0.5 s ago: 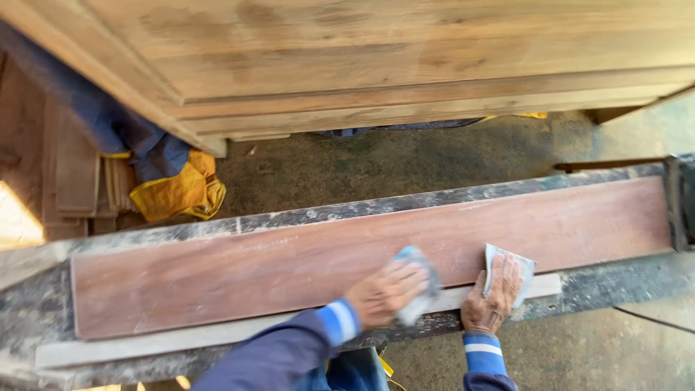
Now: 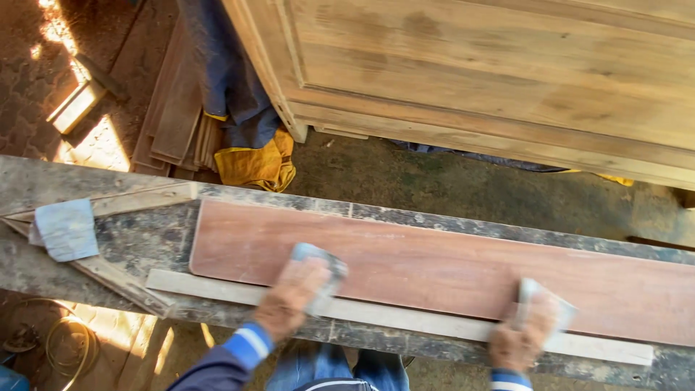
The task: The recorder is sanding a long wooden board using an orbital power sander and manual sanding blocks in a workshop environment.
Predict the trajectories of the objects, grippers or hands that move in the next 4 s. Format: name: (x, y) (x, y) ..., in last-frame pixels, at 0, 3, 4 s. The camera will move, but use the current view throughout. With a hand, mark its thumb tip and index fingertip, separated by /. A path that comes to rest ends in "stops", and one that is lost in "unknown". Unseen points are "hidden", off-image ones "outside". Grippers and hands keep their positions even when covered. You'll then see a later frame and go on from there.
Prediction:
grey-blue sandpaper pad: (320, 276) (239, 284) (245, 229)
grey-blue sandpaper pad: (544, 307) (351, 262) (461, 301)
left hand: (303, 296)/(325, 270) (237, 312)/(234, 278) (258, 251)/(253, 213)
right hand: (506, 304)/(526, 291) (310, 273)/(319, 243) (429, 291)/(460, 276)

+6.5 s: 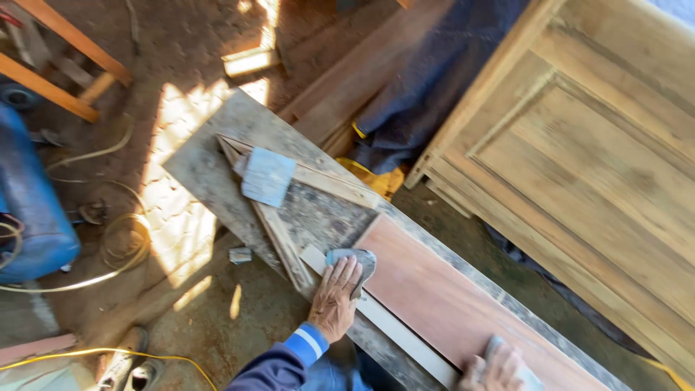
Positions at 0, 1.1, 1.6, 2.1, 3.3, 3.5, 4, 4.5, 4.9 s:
teal orbital power sander: hidden hidden outside outside outside outside (518, 343) (531, 360) outside
grey-blue sandpaper pad: (352, 268) (214, 173) hidden hidden (160, 153) stops
left hand: (358, 301)/(366, 267) (220, 192)/(189, 191) (353, 266)/(346, 234) unknown

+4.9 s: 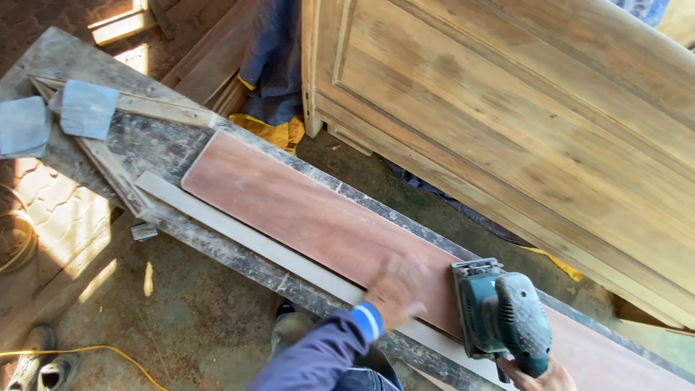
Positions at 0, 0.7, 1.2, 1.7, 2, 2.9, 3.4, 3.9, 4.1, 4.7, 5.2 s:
teal orbital power sander: (502, 315) (536, 324) (475, 285) (373, 223) (305, 198) (290, 188) (392, 251) (327, 227) (285, 209) (231, 179) (246, 174)
left hand: (421, 307)/(423, 268) (477, 317)/(454, 324) (512, 265)/(501, 261) (381, 180)/(367, 188) (306, 151)/(297, 162) (284, 137)/(281, 153) (395, 208)/(385, 218) (323, 181)/(318, 194) (277, 160)/(275, 176) (214, 129)/(215, 144) (230, 121)/(230, 135)
right hand: (501, 364)/(514, 358) (537, 371)/(548, 361) (487, 324)/(499, 311) (385, 255)/(395, 234) (318, 226)/(331, 209) (300, 216)/(314, 201) (415, 289)/(428, 277) (348, 260)/(360, 247) (297, 235)/(312, 221) (244, 206)/(256, 181) (258, 199)/(272, 179)

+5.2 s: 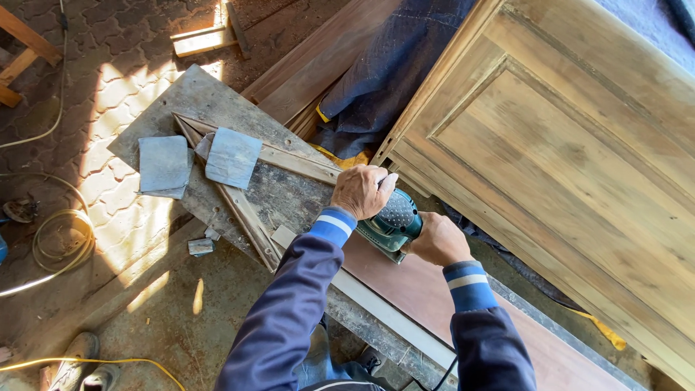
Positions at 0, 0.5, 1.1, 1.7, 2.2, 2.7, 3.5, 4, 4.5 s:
teal orbital power sander: (388, 220) (442, 240) (504, 274) (556, 321) (528, 305) (456, 260) (378, 196) (370, 205) (477, 275)
left hand: (394, 175)/(384, 185) (451, 196)/(437, 204) (527, 237)/(508, 242) (590, 288)/(567, 290) (550, 266)/(532, 270) (470, 212)/(455, 222) (381, 150)/(370, 162) (374, 162)/(364, 172) (490, 233)/(473, 241)
right hand: (403, 250)/(412, 229) (453, 269)/(463, 255) (519, 309)/(525, 296) (571, 356)/(581, 344) (539, 337)/(547, 324) (472, 287)/(479, 273) (393, 226)/(404, 209) (389, 229)/(393, 216) (487, 300)/(489, 281)

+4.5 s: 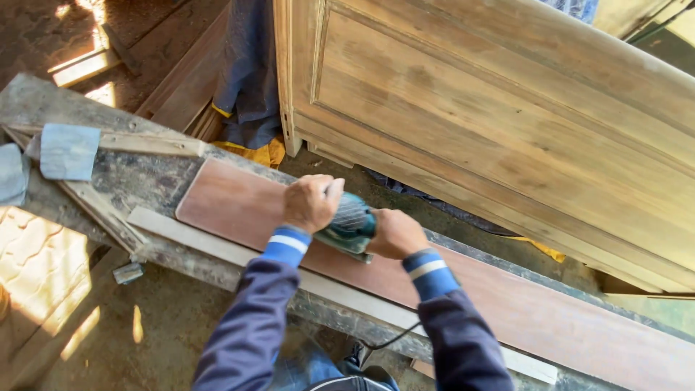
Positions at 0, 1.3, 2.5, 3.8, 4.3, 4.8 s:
teal orbital power sander: (345, 224) (446, 279) (244, 231) (346, 271) (453, 290) (520, 301)
left hand: (339, 178)/(332, 192) (449, 240)/(437, 248) (230, 187)/(231, 194) (329, 223)/(329, 220) (372, 256)/(349, 220) (371, 258)/(357, 228)
right hand: (364, 246)/(367, 227) (470, 304)/(474, 286) (266, 253)/(274, 228) (364, 305)/(374, 288) unknown

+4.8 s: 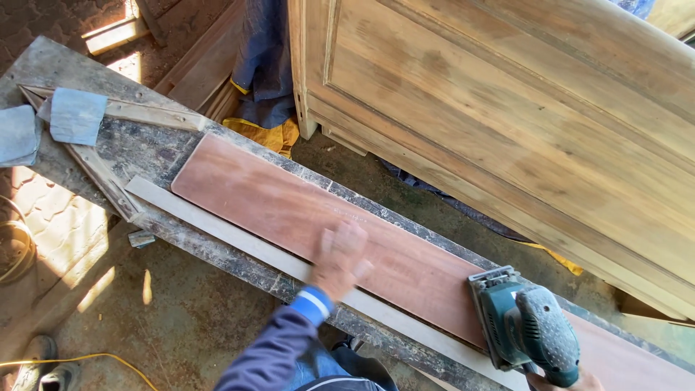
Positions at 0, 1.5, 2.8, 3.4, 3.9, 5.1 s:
teal orbital power sander: (527, 325) (352, 240) (313, 223) (337, 237) (450, 276) (442, 269)
left hand: (369, 261)/(358, 228) (361, 192)/(345, 201) (314, 177)/(306, 189) (336, 189)/(326, 203) (472, 238)/(451, 249) (455, 225)/(438, 233)
right hand: (535, 389)/(544, 376) (362, 267)/(375, 247) (329, 249)/(336, 224) (351, 265)/(358, 245) (473, 314)/(482, 299) (467, 296)/(474, 280)

